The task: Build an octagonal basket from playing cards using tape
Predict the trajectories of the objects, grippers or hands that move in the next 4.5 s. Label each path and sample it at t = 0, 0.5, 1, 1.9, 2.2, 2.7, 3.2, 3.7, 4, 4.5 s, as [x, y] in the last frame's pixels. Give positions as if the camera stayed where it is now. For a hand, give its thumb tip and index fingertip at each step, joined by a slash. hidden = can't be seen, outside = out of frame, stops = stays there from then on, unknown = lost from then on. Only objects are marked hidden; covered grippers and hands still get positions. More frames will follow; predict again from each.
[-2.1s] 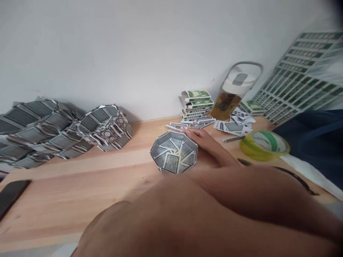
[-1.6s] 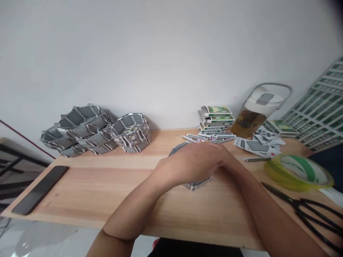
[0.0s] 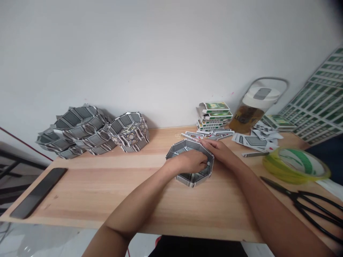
shallow octagonal playing-card basket: [190, 163] [189, 163] [189, 163] [190, 161] [189, 161] [189, 158] [178, 155] [168, 152] stops
folded playing-card strip: hidden hidden hidden hidden hidden [211, 138] [206, 143] [208, 144] [214, 141] [212, 140]
left hand: [205, 165]/[202, 169] [205, 165]/[201, 168] [203, 162]/[199, 165] [202, 161]/[199, 164] [201, 160]/[199, 164] [217, 169]/[217, 170] unknown
right hand: [201, 142]/[196, 145] [201, 142]/[197, 147] [201, 142]/[196, 146] [203, 140]/[198, 143] [232, 131]/[225, 127] [219, 140]/[213, 135] [211, 142]/[207, 140] [208, 145]/[206, 142] [210, 141]/[210, 141] [214, 135]/[211, 143]

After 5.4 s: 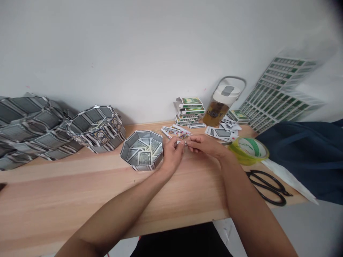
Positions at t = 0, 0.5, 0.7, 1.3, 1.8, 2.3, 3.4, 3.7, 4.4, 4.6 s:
left hand: [186, 140]/[183, 145] [184, 140]/[182, 145] [185, 141]/[182, 144] [179, 137]/[175, 140] [178, 137]/[175, 138] [181, 137]/[176, 136] [182, 139]/[179, 136] stops
right hand: [186, 143]/[189, 149] [185, 141]/[188, 148] [185, 141]/[188, 147] [184, 140]/[180, 135] [184, 140]/[178, 136] [183, 140]/[179, 139] [182, 140]/[181, 142] stops

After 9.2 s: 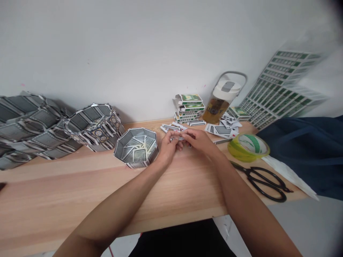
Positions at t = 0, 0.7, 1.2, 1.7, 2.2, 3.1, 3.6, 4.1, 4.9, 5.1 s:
folded playing-card strip: [180, 138] [180, 138] [180, 138] [180, 138] [179, 138] [180, 138] [180, 138] [180, 138] [188, 130] [189, 129]
left hand: [180, 137]/[179, 135] [182, 139]/[180, 137] [182, 138]/[179, 134] [183, 139]/[181, 137] [183, 139]/[181, 136] [183, 139]/[181, 137] [182, 139]/[181, 136] [182, 140]/[181, 136] [182, 138]/[181, 136] [188, 147]/[192, 147]
right hand: [183, 135]/[182, 140] [183, 135]/[185, 142] [183, 135]/[185, 143] [183, 135]/[185, 143] [183, 135]/[185, 143] [183, 135]/[185, 143] [184, 135]/[185, 143] [184, 135]/[185, 143] [195, 126]/[190, 130] [196, 125]/[193, 130]

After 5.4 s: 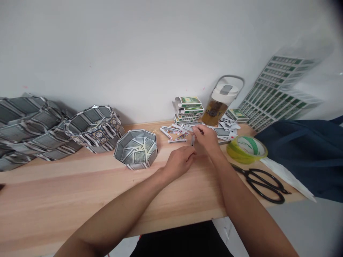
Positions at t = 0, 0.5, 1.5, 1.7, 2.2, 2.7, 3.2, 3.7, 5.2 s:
folded playing-card strip: [188, 129] [184, 135] [184, 135] [183, 135] [182, 135] [178, 135] [177, 133] [177, 133] hidden
right hand: [194, 128]/[191, 131] [192, 128]/[189, 130] [190, 128]/[185, 133] [189, 128]/[184, 132] [187, 131]/[183, 135] [185, 132]/[182, 139] [183, 132]/[181, 140] [184, 131]/[179, 137] [200, 138]/[202, 135]

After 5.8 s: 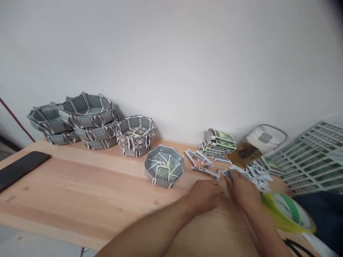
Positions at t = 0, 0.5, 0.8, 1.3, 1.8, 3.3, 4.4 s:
ten of hearts playing card: [230, 173] [232, 172] [224, 175] [218, 181] [212, 188] [209, 195] [206, 197]
left hand: [219, 195]/[223, 197] [217, 188]/[225, 185] [218, 180]/[214, 166] [217, 179]/[219, 180] [213, 177]/[215, 178] [200, 179]/[205, 182] [203, 180]/[205, 185]
right hand: [228, 175]/[229, 170] [247, 171]/[242, 167] [236, 171]/[230, 174] [225, 173]/[219, 175] [217, 177]/[212, 180] [211, 181]/[209, 183] [210, 184]/[210, 186]

